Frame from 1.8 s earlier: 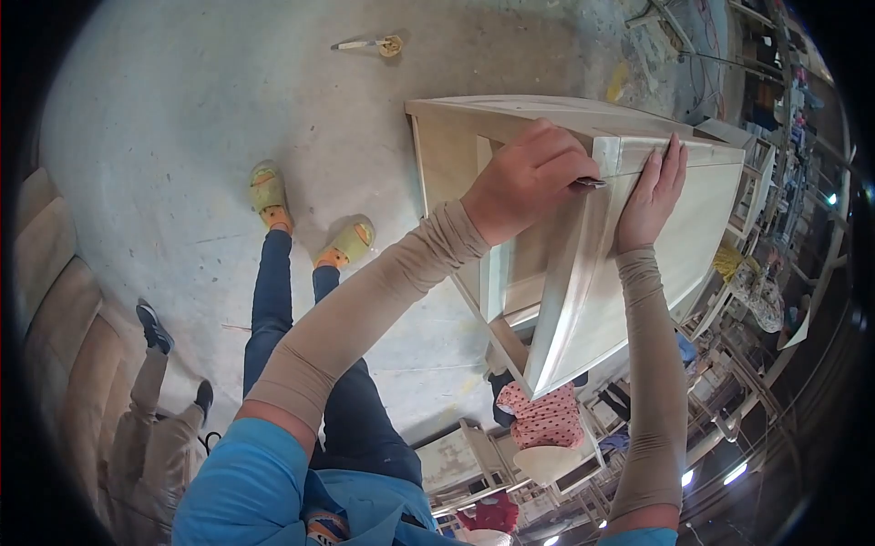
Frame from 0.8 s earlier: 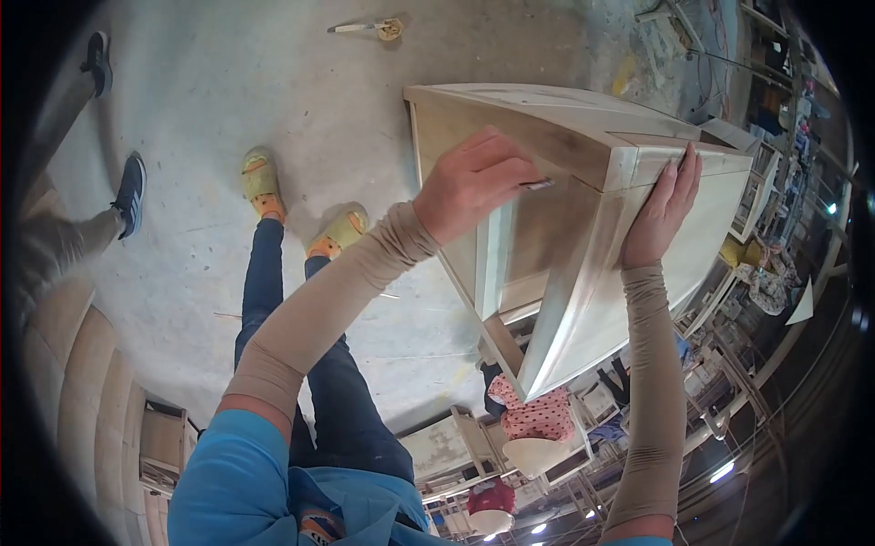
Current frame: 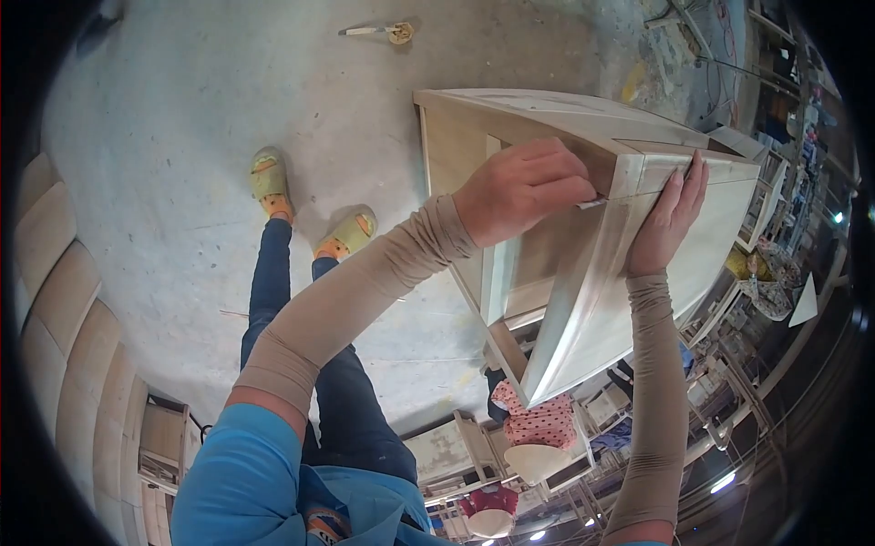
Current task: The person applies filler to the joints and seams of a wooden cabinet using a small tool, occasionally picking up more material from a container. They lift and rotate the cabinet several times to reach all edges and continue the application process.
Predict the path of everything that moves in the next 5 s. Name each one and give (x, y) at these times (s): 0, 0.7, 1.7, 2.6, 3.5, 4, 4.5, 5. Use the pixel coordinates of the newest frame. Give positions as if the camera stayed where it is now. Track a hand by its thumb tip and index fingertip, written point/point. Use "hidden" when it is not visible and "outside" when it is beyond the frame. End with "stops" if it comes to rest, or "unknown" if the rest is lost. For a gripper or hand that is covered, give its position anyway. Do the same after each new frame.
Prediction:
dark folded sandpaper: (591, 203) (592, 206) hidden (184, 135) outside hidden (369, 3) (383, 7)
narrow metal putty knife: (365, 30) (365, 30) (365, 30) (365, 30) (365, 30) (365, 30) (365, 30) (390, 15)
left hand: (563, 201)/(585, 194) (568, 202)/(589, 194) (334, 176)/(336, 168) (198, 130)/(198, 122) outside outside (366, 8)/(371, 0) (384, 15)/(384, 8)
right hand: (678, 173)/(696, 150) (679, 177)/(698, 153) (682, 174)/(704, 149) (563, 81)/(615, 27) (392, 20)/(411, 21) outside (392, 33)/(427, 28) (404, 27)/(425, 27)

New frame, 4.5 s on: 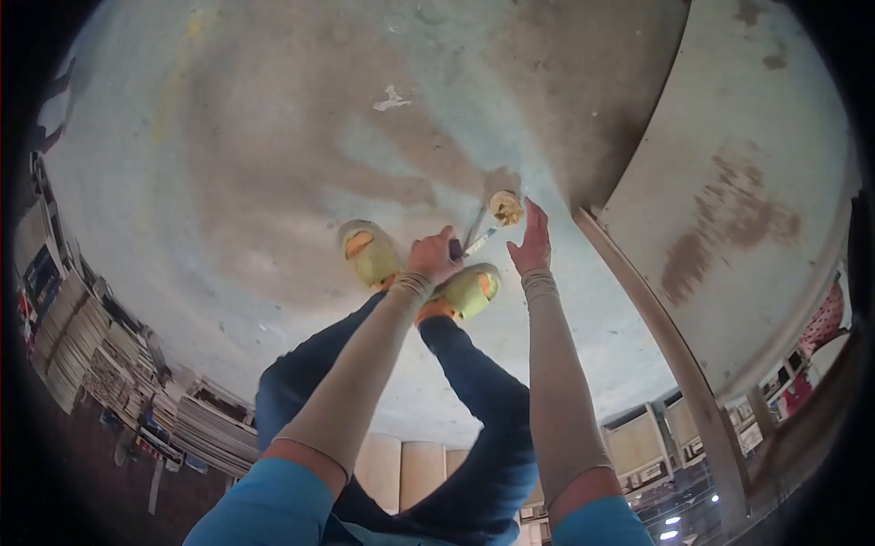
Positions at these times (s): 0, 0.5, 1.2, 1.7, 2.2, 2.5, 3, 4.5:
dark folded sandpaper: (455, 248) (471, 239) hidden hidden hidden hidden hidden hidden
small tub of yellow filler: (506, 207) (516, 215) hidden hidden hidden hidden hidden (783, 486)
narrow metal putty knife: (480, 242) (483, 228) hidden hidden hidden hidden hidden (760, 488)
left hand: (463, 258)/(451, 241) (484, 244)/(473, 237) unknown

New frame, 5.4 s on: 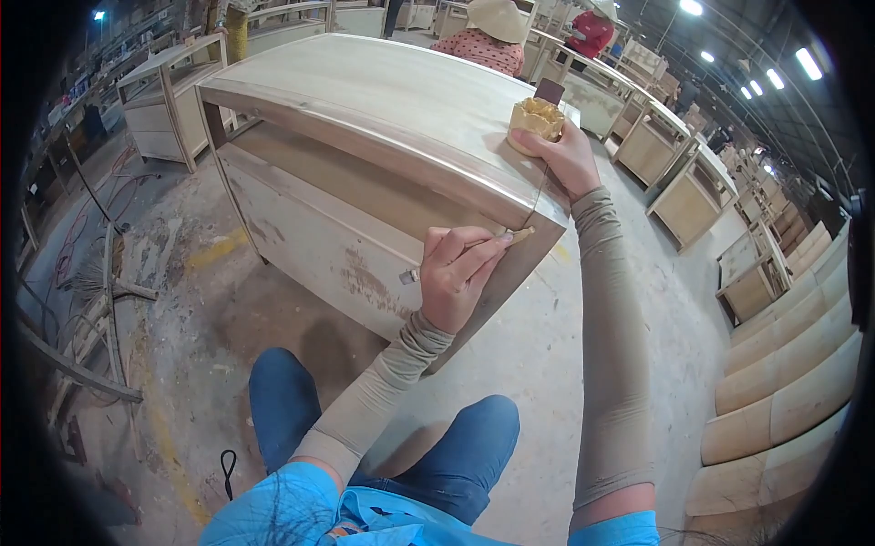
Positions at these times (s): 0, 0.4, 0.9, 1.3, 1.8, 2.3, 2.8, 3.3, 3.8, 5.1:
left hand: (498, 252)/(508, 235) (492, 258)/(503, 240) (495, 251)/(502, 234) (498, 247)/(495, 241) (494, 243)/(507, 231) (492, 247)/(509, 234) (485, 250)/(500, 236) (484, 250)/(499, 236) (491, 255)/(502, 241) (507, 261)/(518, 250)

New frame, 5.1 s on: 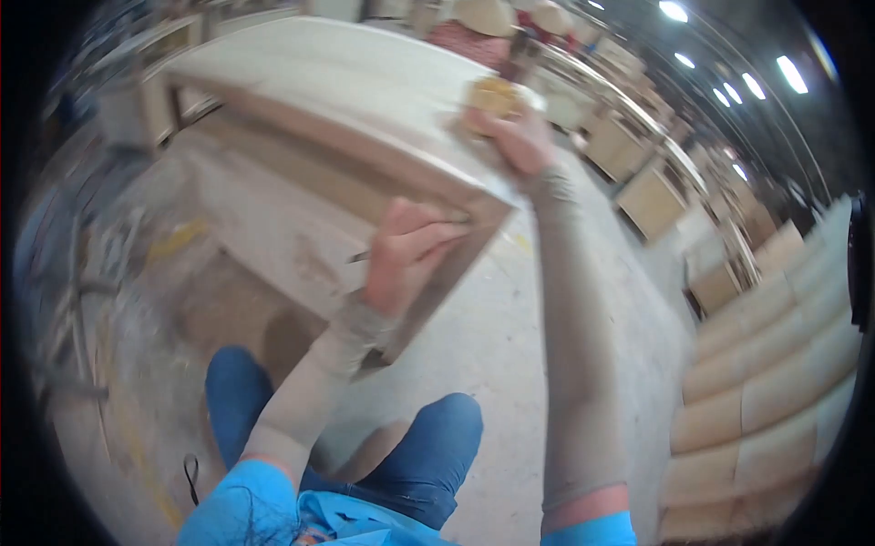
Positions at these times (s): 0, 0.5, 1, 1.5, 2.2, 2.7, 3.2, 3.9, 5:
dark folded sandpaper: (517, 66) (505, 65) (485, 61) (481, 61) (482, 63) (481, 64) (482, 66) (482, 65) hidden
small tub of yellow filler: (495, 105) (485, 98) (477, 94) (476, 95) (477, 96) (476, 96) (476, 96) (477, 95) hidden
narrow metal putty knife: (431, 232) (432, 235) (432, 238) (445, 220) (441, 219) (444, 216) (442, 224) (438, 219) (429, 213)
left hand: (454, 240)/(465, 228) (430, 248)/(436, 231) (441, 240)/(438, 215) (452, 223)/(454, 202) (450, 229)/(455, 208) (454, 221)/(458, 200) (441, 229)/(445, 212) (450, 224)/(458, 207) (433, 222)/(447, 202)
right hand: (472, 111)/(474, 104) (466, 105)/(472, 97) (462, 102)/(464, 87) stops

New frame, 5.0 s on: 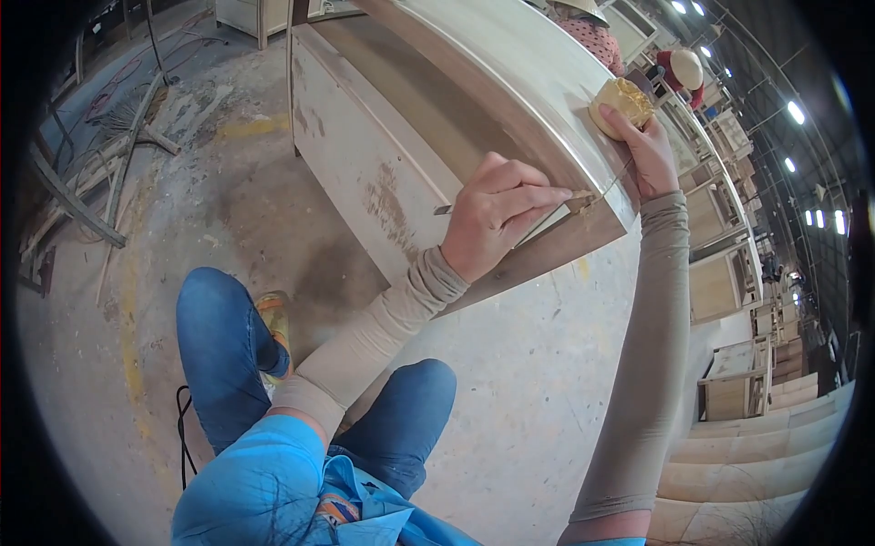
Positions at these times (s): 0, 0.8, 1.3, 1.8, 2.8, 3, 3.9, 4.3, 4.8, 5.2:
narrow metal putty knife: (540, 201) (535, 211) (553, 216) (562, 218) (544, 221) (548, 209) (548, 207) (543, 210) (543, 203) (536, 203)
left hand: (539, 212)/(564, 198) (533, 222)/(558, 209) (553, 228)/(568, 214) (551, 225)/(553, 222) (545, 230)/(557, 222) (550, 222)/(565, 215) (546, 217)/(559, 209) (540, 221)/(555, 214) (542, 213)/(557, 208) (538, 212)/(551, 208)

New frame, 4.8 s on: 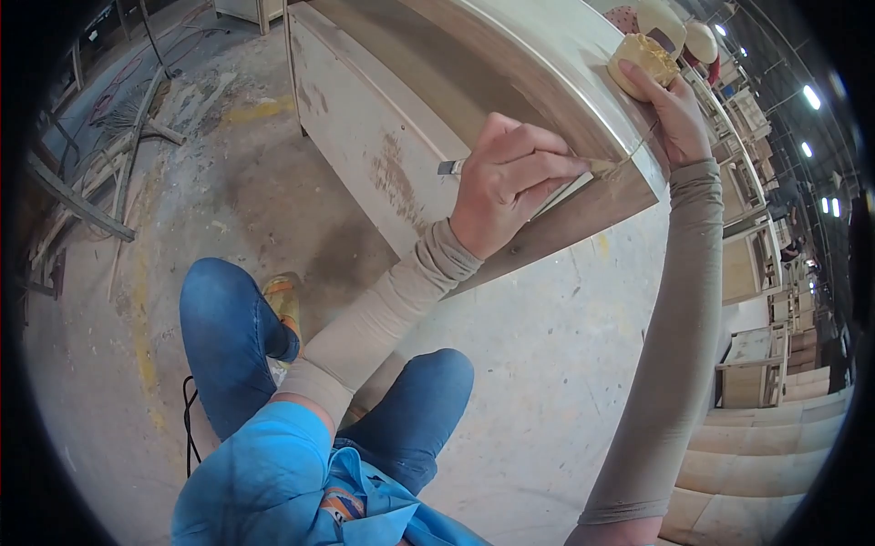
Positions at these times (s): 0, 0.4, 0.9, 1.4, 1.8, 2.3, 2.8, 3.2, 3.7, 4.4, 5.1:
narrow metal putty knife: (561, 167) (553, 166) (546, 152) (540, 164) (552, 172) (553, 177) (551, 195) (525, 190) (572, 204) (570, 167) (604, 169)
left hand: (560, 178)/(578, 171) (556, 177)/(571, 171) (546, 171)/(563, 163) (541, 175)/(558, 166) (551, 189)/(570, 178) (550, 194)/(567, 181) (554, 206)/(568, 193) (542, 193)/(552, 183) (555, 208)/(566, 200) (570, 175)/(585, 161) (578, 186)/(601, 166)

